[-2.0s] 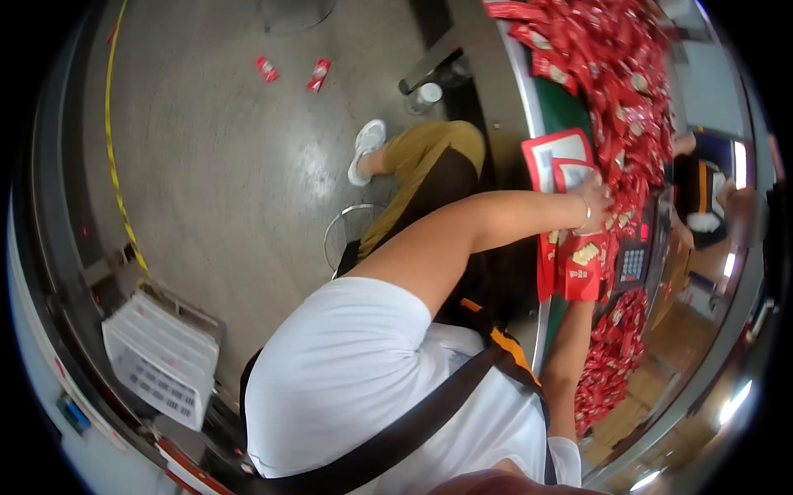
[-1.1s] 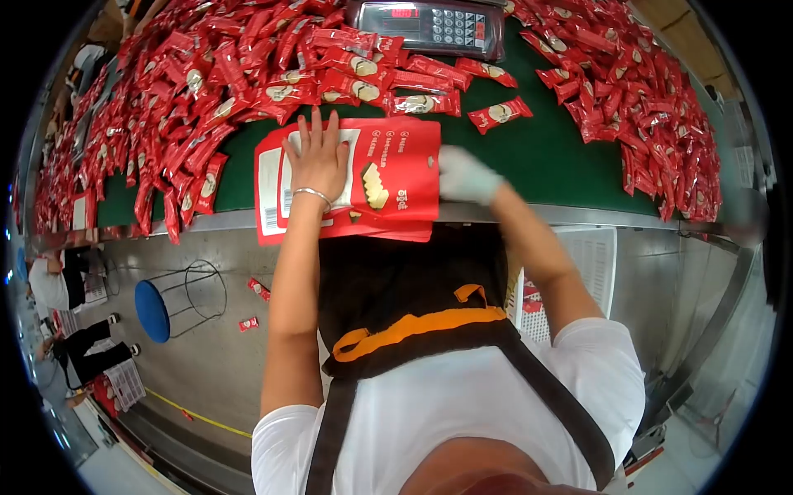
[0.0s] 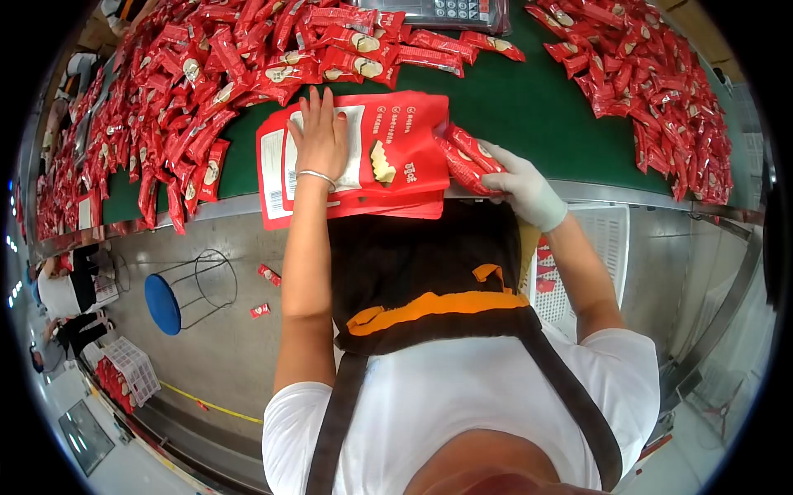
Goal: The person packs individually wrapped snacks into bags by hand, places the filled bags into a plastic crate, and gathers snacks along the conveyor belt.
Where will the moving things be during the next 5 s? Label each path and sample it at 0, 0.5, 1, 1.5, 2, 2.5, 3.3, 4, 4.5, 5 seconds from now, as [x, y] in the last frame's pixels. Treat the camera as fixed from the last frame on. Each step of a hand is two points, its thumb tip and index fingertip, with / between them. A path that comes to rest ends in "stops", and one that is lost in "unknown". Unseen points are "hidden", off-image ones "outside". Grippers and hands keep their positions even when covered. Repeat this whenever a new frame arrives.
red snack bag: [369, 151] [369, 152] [370, 148] [367, 146] [368, 152] [368, 148] [362, 150] [363, 153] [365, 143] outside
pair of red wrapped snacks: [434, 53] [434, 53] [426, 49] [436, 46] [446, 142] hidden hidden hidden hidden hidden
right hand: [489, 180]/[481, 150] [371, 166]/[357, 155] [427, 70]/[413, 47] [459, 61]/[443, 29] [454, 152]/[437, 125] [406, 142]/[393, 125] [426, 135]/[426, 136] [381, 146]/[374, 129] [434, 126]/[426, 101] outside

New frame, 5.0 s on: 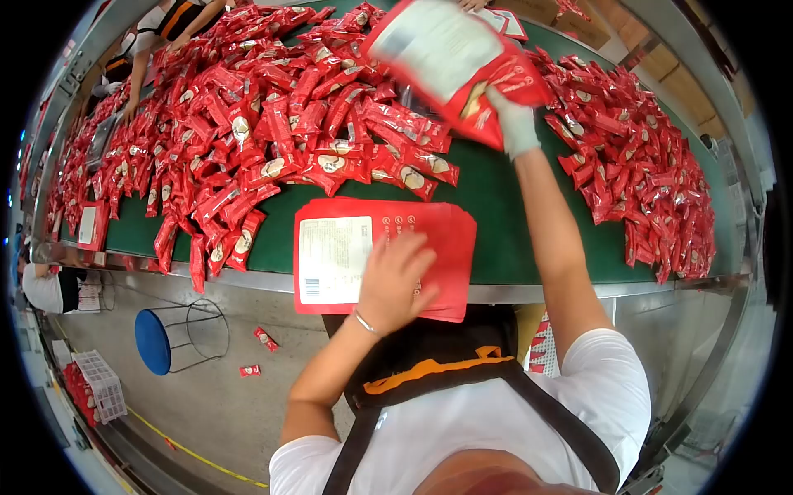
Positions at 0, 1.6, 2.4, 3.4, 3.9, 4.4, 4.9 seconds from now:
red snack bag: [452, 68] [572, 186] [506, 377] hidden hidden hidden hidden
pair of red wrapped snacks: hidden hidden hidden [383, 173] [428, 186] [466, 208] [457, 207]
left hand: [432, 283]/[432, 249] [434, 291]/[443, 252] [407, 271]/[424, 247] [393, 294]/[404, 269] [373, 283]/[378, 256] [423, 281]/[422, 256] [410, 278]/[412, 252]
right hand: [488, 82]/[493, 74] [671, 221]/[668, 199] [501, 375]/[504, 376] [394, 188]/[389, 147] [434, 199]/[433, 166] [498, 233]/[501, 203] [474, 218]/[463, 195]

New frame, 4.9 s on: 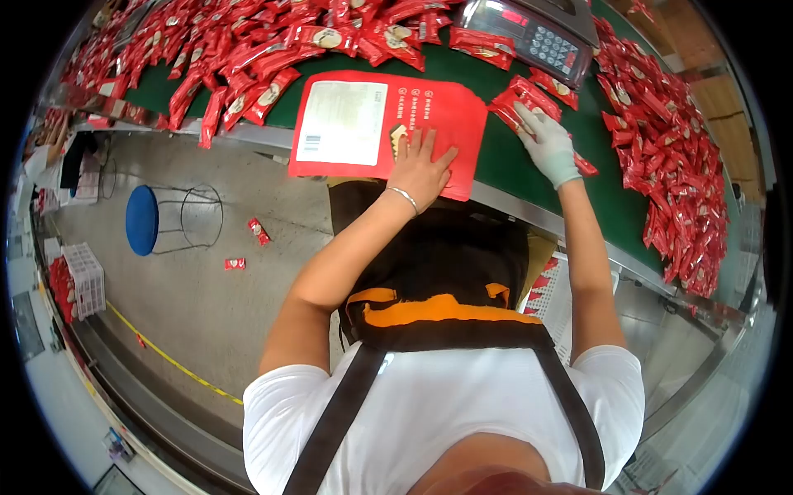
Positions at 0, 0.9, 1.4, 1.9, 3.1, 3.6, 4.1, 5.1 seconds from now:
red snack bag: [387, 130] [382, 132] [381, 132] [401, 126] [409, 145] [402, 143] stops
pair of red wrapped snacks: [508, 113] [504, 134] [466, 136] hidden hidden hidden hidden hidden
red wrapped snack: [580, 163] [580, 163] [580, 163] [580, 163] [580, 163] [532, 114] [517, 140] hidden
red wrapped snack: [530, 105] [541, 122] [541, 122] [541, 122] [541, 122] [533, 106] [515, 139] hidden
left hand: [445, 167]/[453, 142] [439, 135]/[439, 96] [433, 129]/[433, 122] [472, 141]/[470, 137] [420, 104]/[420, 71] [417, 102]/[417, 72] [424, 102]/[419, 70] [429, 104]/[427, 82]
right hand: [522, 128]/[517, 102] [517, 155]/[521, 121] [488, 154]/[468, 128] [458, 157]/[455, 135] [487, 159]/[482, 140] [544, 126]/[547, 99] [513, 157]/[501, 129] [561, 100]/[559, 76]

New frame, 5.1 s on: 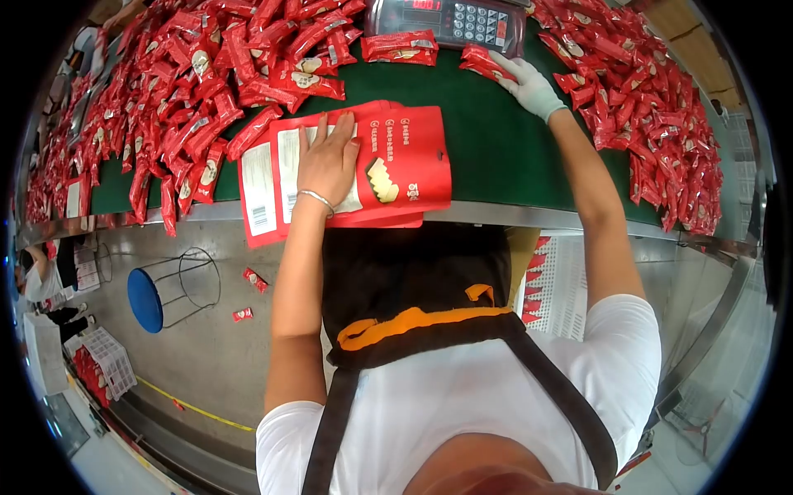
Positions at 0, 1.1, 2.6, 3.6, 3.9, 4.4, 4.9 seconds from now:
red snack bag: [362, 163] [355, 166] [352, 166] [344, 163] [350, 168] [350, 178] [347, 179]
left hand: [352, 138]/[347, 112] [356, 142]/[351, 106] [360, 147]/[354, 111] [328, 167]/[312, 132] [336, 166]/[323, 131] [342, 168]/[323, 130] [350, 167]/[315, 129]
right hand: [501, 77]/[492, 52] [390, 164]/[375, 143] [413, 163]/[411, 154] [393, 160]/[377, 147] [399, 173]/[388, 156] [434, 186]/[417, 174] [372, 142]/[348, 141]

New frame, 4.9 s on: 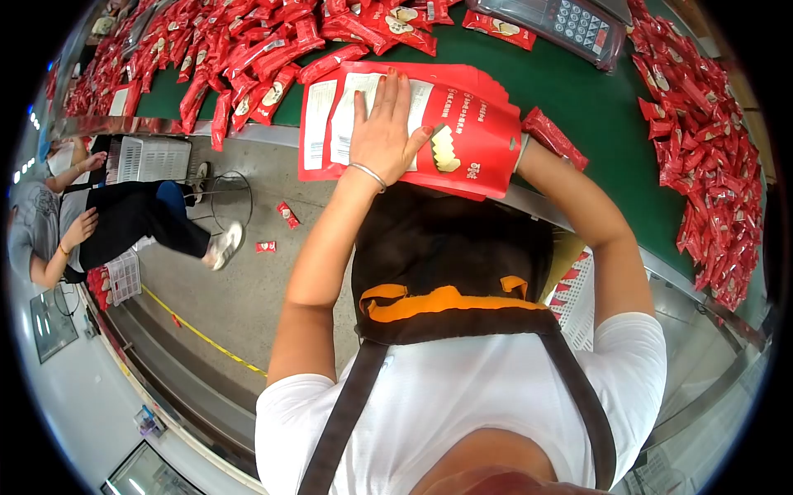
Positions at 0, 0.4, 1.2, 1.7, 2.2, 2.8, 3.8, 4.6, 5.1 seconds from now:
right hand: [455, 104]/[430, 96] [469, 111]/[445, 105] [460, 104]/[437, 98] [460, 104]/[435, 100] [501, 136]/[501, 109] unknown

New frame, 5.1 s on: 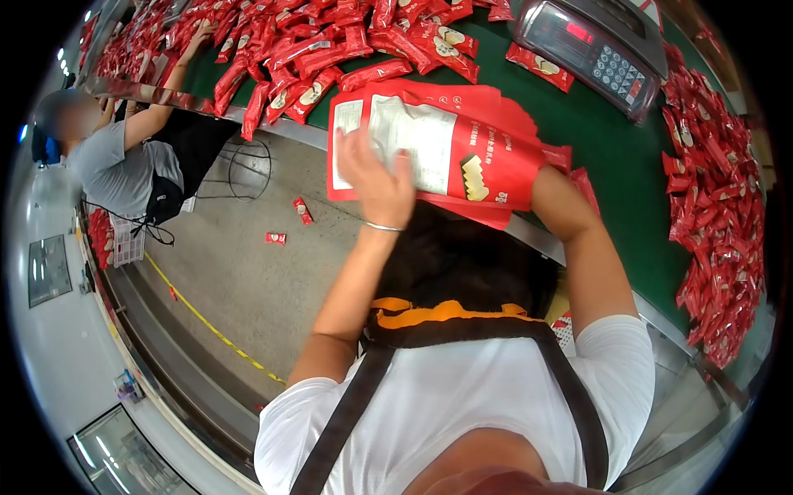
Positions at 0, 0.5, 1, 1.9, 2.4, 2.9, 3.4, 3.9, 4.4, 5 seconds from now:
red wrapped snack: [584, 189] [584, 189] [584, 189] [611, 235] [593, 213] [560, 200] hidden hidden hidden hidden
red wrapped snack: [556, 157] [556, 157] [556, 157] [556, 157] [556, 157] [556, 157] [556, 157] [611, 161] [565, 190] hidden
red wrapped snack: hidden hidden hidden [612, 159] [612, 159] [612, 159] [612, 159] [607, 149] [561, 177] hidden
left hand: [407, 151]/[366, 116] [462, 152]/[432, 110] [467, 153]/[439, 108] [464, 152]/[443, 108] unknown

